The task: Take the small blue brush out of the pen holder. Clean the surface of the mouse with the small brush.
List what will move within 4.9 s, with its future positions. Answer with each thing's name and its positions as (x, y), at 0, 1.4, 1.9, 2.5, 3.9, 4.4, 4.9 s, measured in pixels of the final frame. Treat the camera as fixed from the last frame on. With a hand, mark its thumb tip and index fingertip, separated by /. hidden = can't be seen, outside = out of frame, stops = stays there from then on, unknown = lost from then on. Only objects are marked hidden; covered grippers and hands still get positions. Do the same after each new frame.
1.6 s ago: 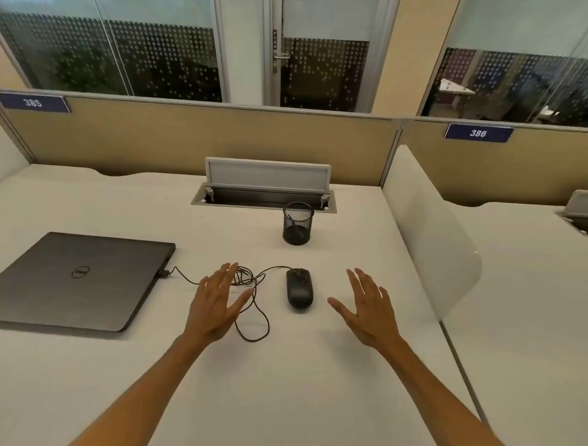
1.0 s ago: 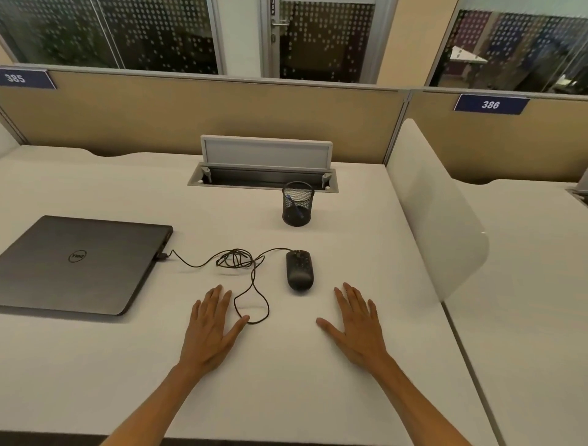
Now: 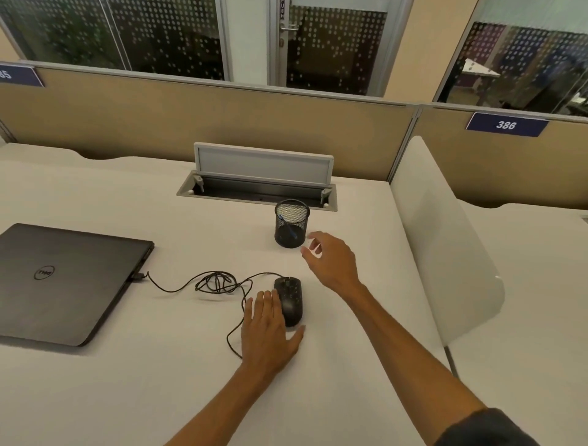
small blue brush: (286, 225) (321, 215) (336, 258) (311, 303) (314, 283) (312, 280) (311, 289)
right hand: (301, 246)/(308, 237) (329, 203)/(334, 197) (336, 254)/(337, 250) (312, 301)/(313, 296) (313, 277)/(319, 278) (313, 276)/(316, 275) (310, 283)/(314, 282)

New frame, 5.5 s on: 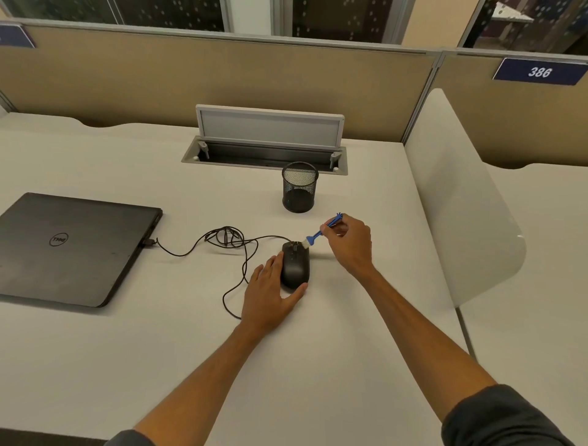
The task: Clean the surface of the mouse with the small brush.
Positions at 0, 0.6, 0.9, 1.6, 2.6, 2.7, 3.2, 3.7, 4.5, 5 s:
small blue brush: (323, 230) (319, 224) (314, 221) (308, 247) (296, 252) (306, 243) (294, 260) (311, 275) (323, 268) (326, 245)
right hand: (321, 225)/(329, 225) (316, 218)/(327, 217) (311, 216)/(322, 216) (306, 243)/(311, 241) (292, 248)/(299, 244) (305, 239)/(312, 235) (292, 258)/(300, 252) (311, 272)/(317, 270) (322, 264)/(326, 261) (326, 239)/(333, 240)

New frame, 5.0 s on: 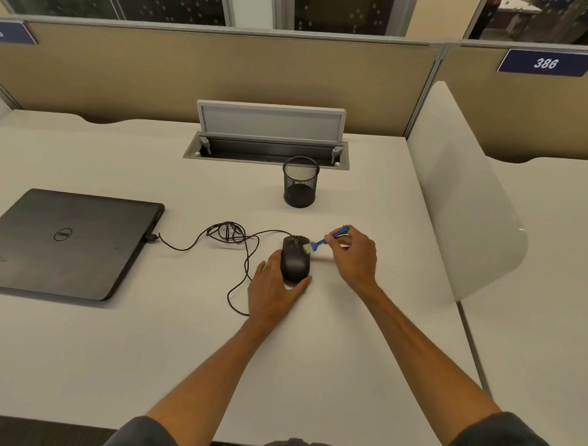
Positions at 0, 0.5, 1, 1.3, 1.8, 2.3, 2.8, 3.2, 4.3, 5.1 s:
small blue brush: (326, 239) (329, 224) (317, 223) (317, 224) (299, 256) (289, 241) (291, 247) (287, 241) (289, 223) (298, 229)
right hand: (327, 234)/(334, 235) (325, 219)/(336, 219) (317, 216)/(325, 214) (316, 217)/(327, 213) (297, 253)/(300, 249) (285, 239)/(290, 234) (287, 243)/(294, 237) (282, 238)/(287, 228) (284, 220)/(289, 215) (294, 224)/(300, 217)

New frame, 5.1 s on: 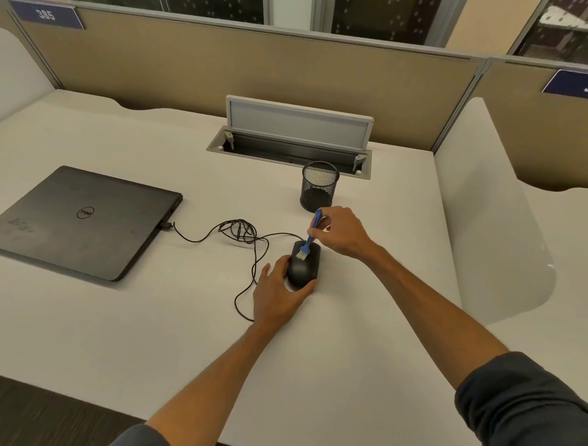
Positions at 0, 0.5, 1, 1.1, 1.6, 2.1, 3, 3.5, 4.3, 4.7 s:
small blue brush: (311, 235) (322, 226) (326, 236) (322, 245) (324, 224) (314, 227) (310, 230) (301, 254) (314, 271) (342, 251)
left hand: (315, 280)/(291, 254) (315, 280)/(291, 254) (316, 280)/(291, 254) (316, 280)/(291, 254) (315, 280)/(292, 255) (316, 280)/(291, 254) (315, 280)/(292, 255) (317, 282)/(280, 247) (314, 285)/(290, 252) (314, 285)/(291, 252)
right hand: (307, 229)/(314, 222) (318, 222)/(327, 218) (324, 230)/(330, 228) (319, 239)/(324, 236) (320, 218)/(329, 216) (313, 222)/(322, 217) (306, 229)/(310, 225) (299, 253)/(301, 249) (313, 269)/(315, 267) (341, 250)/(343, 249)

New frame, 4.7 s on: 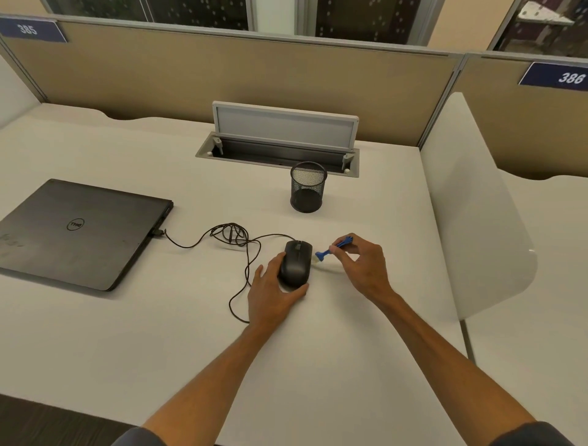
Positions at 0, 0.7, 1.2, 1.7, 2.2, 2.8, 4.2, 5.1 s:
small blue brush: (333, 248) (335, 237) (328, 230) (315, 232) (312, 232) (305, 227) (298, 225) (326, 223)
right hand: (331, 247)/(333, 247) (336, 233)/(337, 233) (327, 226)/(332, 227) (315, 226)/(322, 228) (310, 226)/(320, 224) (302, 225)/(306, 218) (294, 220)/(302, 215) (322, 220)/(332, 218)

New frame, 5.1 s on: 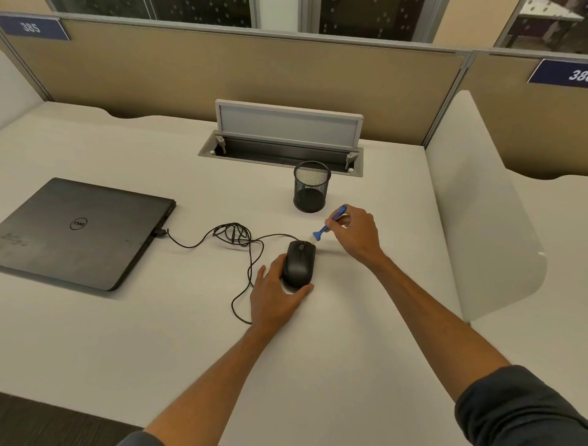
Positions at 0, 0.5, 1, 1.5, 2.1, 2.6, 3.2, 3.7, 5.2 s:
small blue brush: (329, 223) (321, 227) (317, 228) (312, 231) (315, 231) (318, 235) (312, 237) (306, 236) (330, 231)
right hand: (326, 220)/(336, 218) (318, 221)/(327, 222) (314, 225)/(320, 221) (308, 226)/(315, 223) (312, 227)/(322, 223) (316, 228)/(324, 226) (310, 231)/(320, 228) (303, 231)/(309, 227) (328, 227)/(335, 225)

